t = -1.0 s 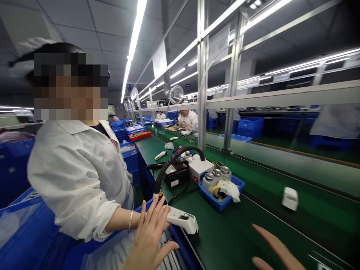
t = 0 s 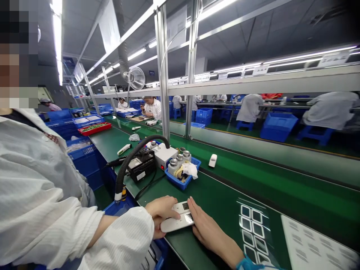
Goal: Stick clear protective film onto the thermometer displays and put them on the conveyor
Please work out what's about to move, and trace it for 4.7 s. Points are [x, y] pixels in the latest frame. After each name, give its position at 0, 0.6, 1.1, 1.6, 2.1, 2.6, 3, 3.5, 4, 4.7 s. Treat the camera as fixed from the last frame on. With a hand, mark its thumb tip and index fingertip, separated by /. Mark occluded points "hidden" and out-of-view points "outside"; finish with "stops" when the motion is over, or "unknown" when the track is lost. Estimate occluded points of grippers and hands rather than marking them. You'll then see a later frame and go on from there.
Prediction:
white infrared thermometer: [177, 222] [217, 223] [263, 225] outside outside outside outside outside outside [197, 208]
white infrared thermometer: [180, 208] [201, 210] [218, 222] stops
small clear protective film: hidden hidden hidden hidden [312, 252] outside [307, 262] [306, 264] [301, 264] [188, 200]
left hand: [178, 218]/[175, 211] [211, 214]/[201, 208] [253, 224]/[240, 220] outside/[300, 264] outside/[295, 262] outside/[310, 269] outside outside [303, 266]/[287, 265] [195, 207]/[185, 204]
right hand: [198, 227]/[186, 202] [222, 215]/[213, 199] [323, 255]/[314, 257] [313, 254]/[309, 256] [314, 253]/[312, 260] [326, 268]/outside [306, 256]/[310, 269] [307, 257]/outside [307, 255]/[310, 269] [313, 241]/[307, 242]

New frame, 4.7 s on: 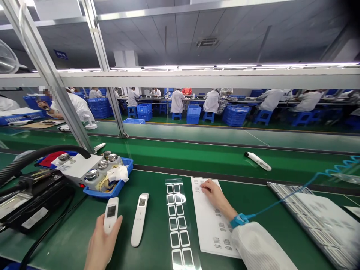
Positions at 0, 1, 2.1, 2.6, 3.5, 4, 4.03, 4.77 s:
white infrared thermometer: [110, 221] [97, 233] [97, 233] [97, 233] [97, 233] hidden hidden hidden
white infrared thermometer: [139, 219] [140, 217] [157, 236] [164, 234] [161, 234] [158, 228] [158, 226] [165, 208]
white wiping cloth: [118, 174] [118, 174] [118, 174] [118, 174] [118, 174] [118, 174] [118, 174] [115, 164]
small clear protective film: [111, 211] [105, 217] [105, 217] hidden hidden hidden hidden hidden
small clear protective film: hidden hidden [195, 186] [164, 215] [161, 218] hidden hidden hidden
left hand: [121, 214]/[113, 216] [143, 218]/[137, 207] [141, 232]/[137, 229] [175, 234]/[171, 218] [173, 239]/[168, 219] [171, 239]/[167, 228] [162, 228]/[160, 222] [103, 161]/[107, 161]
right hand: [202, 186]/[201, 188] [201, 186]/[201, 188] [195, 185]/[197, 191] [167, 210]/[169, 221] [163, 220]/[168, 232] [155, 189]/[159, 196] [155, 189]/[158, 195] [160, 185]/[163, 187]

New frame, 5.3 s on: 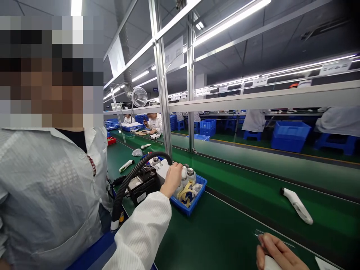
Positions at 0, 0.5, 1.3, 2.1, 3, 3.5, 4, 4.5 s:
white infrared thermometer: outside outside outside outside [319, 265] outside outside outside
white infrared thermometer: [297, 205] [297, 205] [297, 205] [297, 205] [230, 175] [224, 225] [219, 228] [219, 228]
white wiping cloth: [183, 173] [194, 174] outside outside [185, 184] stops
left hand: [182, 168]/[183, 170] [196, 169]/[193, 169] [282, 266]/outside [279, 261]/outside [234, 182]/[229, 182] [225, 244]/[221, 239] [233, 248]/outside outside

